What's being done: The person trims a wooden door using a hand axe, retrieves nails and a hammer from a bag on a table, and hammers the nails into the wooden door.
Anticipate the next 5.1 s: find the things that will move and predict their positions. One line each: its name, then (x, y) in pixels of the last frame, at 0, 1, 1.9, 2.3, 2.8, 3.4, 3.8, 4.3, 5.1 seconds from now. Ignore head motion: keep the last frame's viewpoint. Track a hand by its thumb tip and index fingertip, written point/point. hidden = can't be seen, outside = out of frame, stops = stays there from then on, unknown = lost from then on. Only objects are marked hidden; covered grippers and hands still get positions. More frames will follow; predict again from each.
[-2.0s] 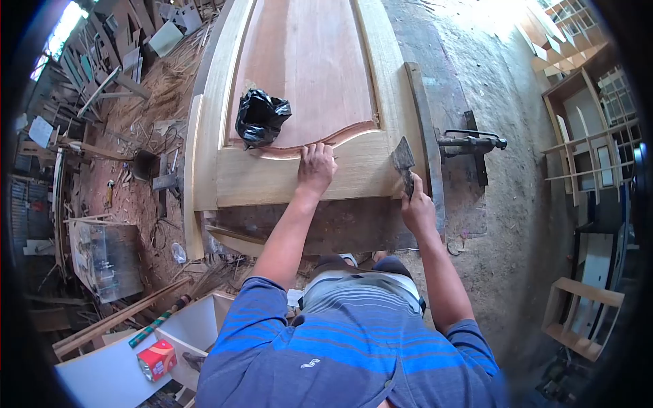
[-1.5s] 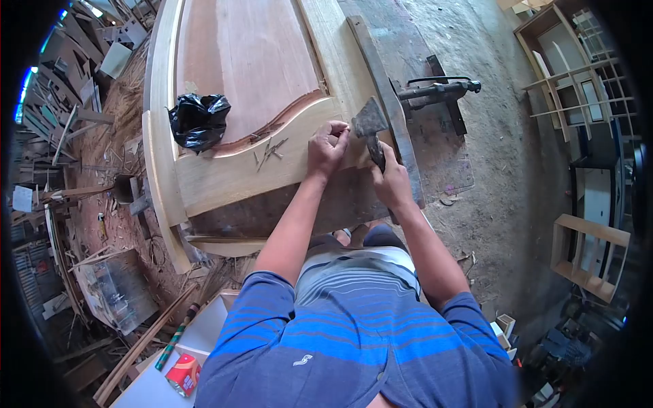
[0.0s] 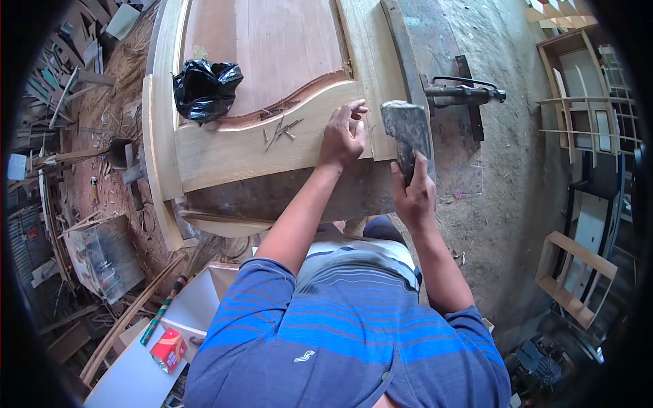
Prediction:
hand axe: (406, 149) (404, 139) (387, 147) (387, 150) (387, 150) (396, 151) (395, 150) (401, 119) (392, 103)
small wooden peg: hidden hidden hidden hidden hidden (321, 102) (368, 92) (370, 93) hidden
left hand: (360, 122)/(361, 102) (353, 119)/(360, 103) (355, 117)/(361, 101) (281, 132)/(278, 127) (277, 128)/(276, 127) (319, 103)/(319, 99) (367, 92)/(365, 88) (368, 97)/(365, 87) (357, 97)/(354, 73)
right hand: (395, 167)/(409, 146) (399, 165)/(411, 140) (390, 173)/(398, 147) (386, 174)/(397, 148) (385, 174)/(395, 149) (387, 174)/(398, 156) (389, 174)/(398, 155) (394, 144)/(408, 120) (389, 129)/(402, 101)

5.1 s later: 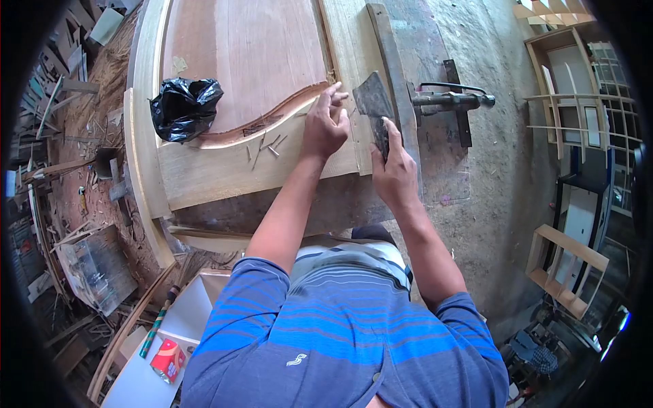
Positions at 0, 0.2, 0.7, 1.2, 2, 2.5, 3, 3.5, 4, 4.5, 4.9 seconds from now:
hand axe: (377, 119) (367, 125) (371, 119) (384, 127) (372, 129) (380, 128) (390, 127) (373, 114) (388, 132) (388, 130) (375, 117)
small wooden peg: (300, 114) (300, 114) (300, 114) (300, 114) (298, 111) (297, 110) (343, 93) (335, 86) (350, 99) stops
left hand: (341, 111)/(339, 86) (333, 110)/(336, 84) (329, 106)/(336, 84) (329, 108)/(336, 86) (305, 114)/(305, 100) (302, 114)/(300, 112) (343, 94)/(341, 89) (335, 91)/(332, 85) (352, 100)/(349, 95) (357, 105)/(356, 93) (354, 105)/(350, 88)
right hand: (374, 147)/(388, 117) (368, 152)/(378, 124) (371, 147)/(382, 122) (374, 151)/(387, 125) (374, 158)/(383, 134) (376, 156)/(385, 137) (381, 153)/(393, 135) (376, 143)/(384, 116) (378, 154)/(389, 140) (379, 154)/(392, 137) (375, 142)/(385, 119)

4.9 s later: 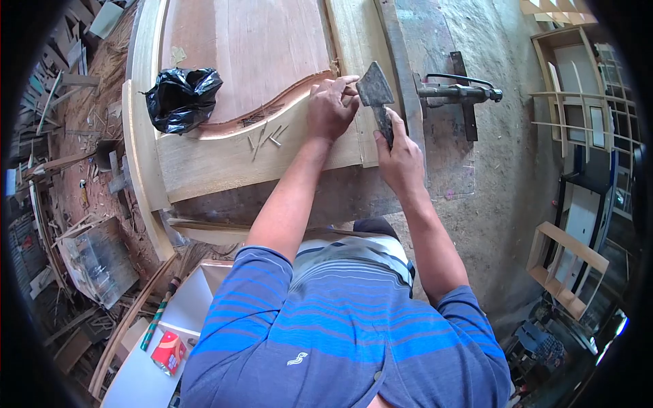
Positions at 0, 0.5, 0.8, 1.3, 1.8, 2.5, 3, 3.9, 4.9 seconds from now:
hand axe: (380, 108) (389, 106) (397, 107) (389, 107) (386, 104) (391, 104) (401, 105) (398, 104) (388, 122)
left hand: (358, 95)/(354, 77) (343, 91)/(346, 72) (363, 94)/(357, 81) (364, 94)/(359, 77) (360, 98)/(354, 73) (352, 98)/(349, 65) (360, 96)/(359, 86) (370, 89)/(367, 86) (371, 126)/(363, 117)
right hand: (379, 134)/(390, 110) (381, 133)/(396, 104) (389, 134)/(404, 108) (385, 131)/(400, 107) (381, 125)/(394, 99) (384, 125)/(398, 99) (387, 128)/(399, 107) (384, 127)/(390, 121) (382, 159)/(382, 131)

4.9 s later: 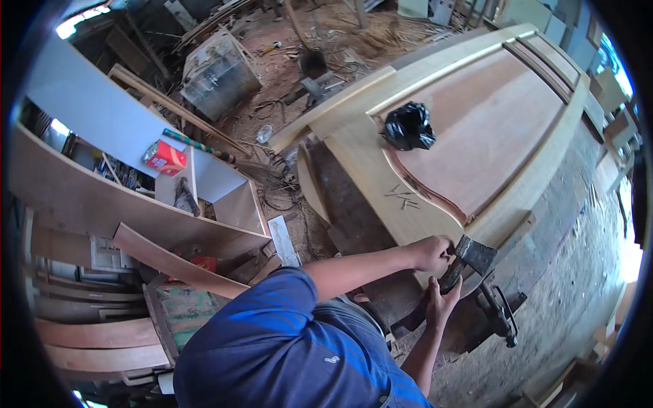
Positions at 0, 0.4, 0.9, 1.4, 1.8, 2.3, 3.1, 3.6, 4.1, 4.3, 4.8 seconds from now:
hand axe: (456, 269) (343, 222) (226, 153) (197, 134) (190, 137) (183, 122) (204, 61) (176, 81) (153, 114) (152, 129) (163, 159)
left hand: (447, 262)/(450, 254) (342, 217)/(349, 203) (223, 151)/(233, 149) (196, 136)/(202, 137) (186, 144)/(191, 144) (183, 131)/(187, 133) (203, 63)/(205, 66) (175, 83)/(177, 86) (154, 115)/(155, 119) (153, 131)/(153, 134) (166, 153)/(169, 157)
right hand: (432, 278)/(448, 270) (340, 255)/(351, 237) (238, 182)/(250, 175) (213, 147)/(220, 140) (212, 134)/(215, 132) (205, 110)/(204, 113) (214, 62)/(218, 62) (186, 76)/(187, 78) (163, 104)/(164, 107) (162, 120)/(161, 123) (168, 149)/(166, 150)

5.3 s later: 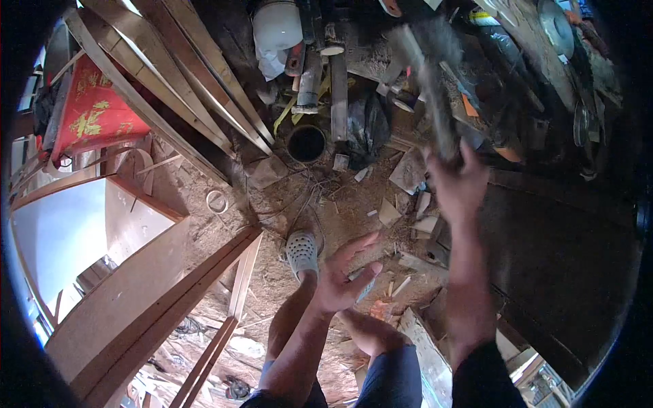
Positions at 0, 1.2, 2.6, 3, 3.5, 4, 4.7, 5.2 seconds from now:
hand axe: (433, 87) (452, 65) (452, 65) (452, 65) (452, 65) (452, 65) hidden hidden
metal pincers: (311, 24) (347, 31) (316, 181) (301, 179) (313, 177) (301, 211) hidden hidden
hammer with wooden handle: hidden hidden hidden hidden (344, 45) (392, 243) hidden hidden
left hand: (379, 267)/(373, 234) (332, 243)/(320, 213) (328, 231)/(321, 194) (314, 228)/(306, 189) (327, 225)/(316, 188) (321, 243)/(306, 214) unknown
right hand: (428, 151)/(441, 149) (346, 58)/(347, 50) (321, 44)/(328, 31) (316, 7)/(327, 5) (360, 49)/(330, 55) (373, 241)/(365, 224) unknown

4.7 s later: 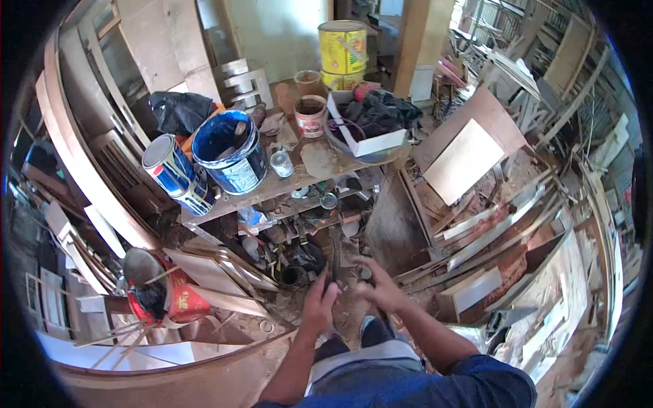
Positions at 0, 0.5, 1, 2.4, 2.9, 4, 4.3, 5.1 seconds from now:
metal pincers: (332, 265) (330, 176) (316, 150) hidden hidden hidden hidden (296, 142)
hammer with wooden handle: (368, 285) (432, 205) (410, 108) (419, 93) (423, 61) (438, 96) (437, 97) hidden
black plastic bag: (380, 112) (380, 112) (380, 112) (360, 112) (365, 99) (363, 127) (359, 127) (376, 121)
left hand: (332, 286)/(329, 269) (330, 201)/(318, 179) (322, 184)/(311, 161) (347, 96)/(351, 72) (355, 110)/(347, 104) (353, 127)/(365, 95) (351, 127)/(362, 90) (353, 130)/(351, 121)
right hand: (354, 284)/(356, 259) (423, 200)/(422, 195) (405, 113)/(405, 100) (384, 102)/(383, 96) (395, 73)/(391, 61) (404, 131)/(391, 123) (399, 134)/(385, 126) (383, 102)/(374, 97)

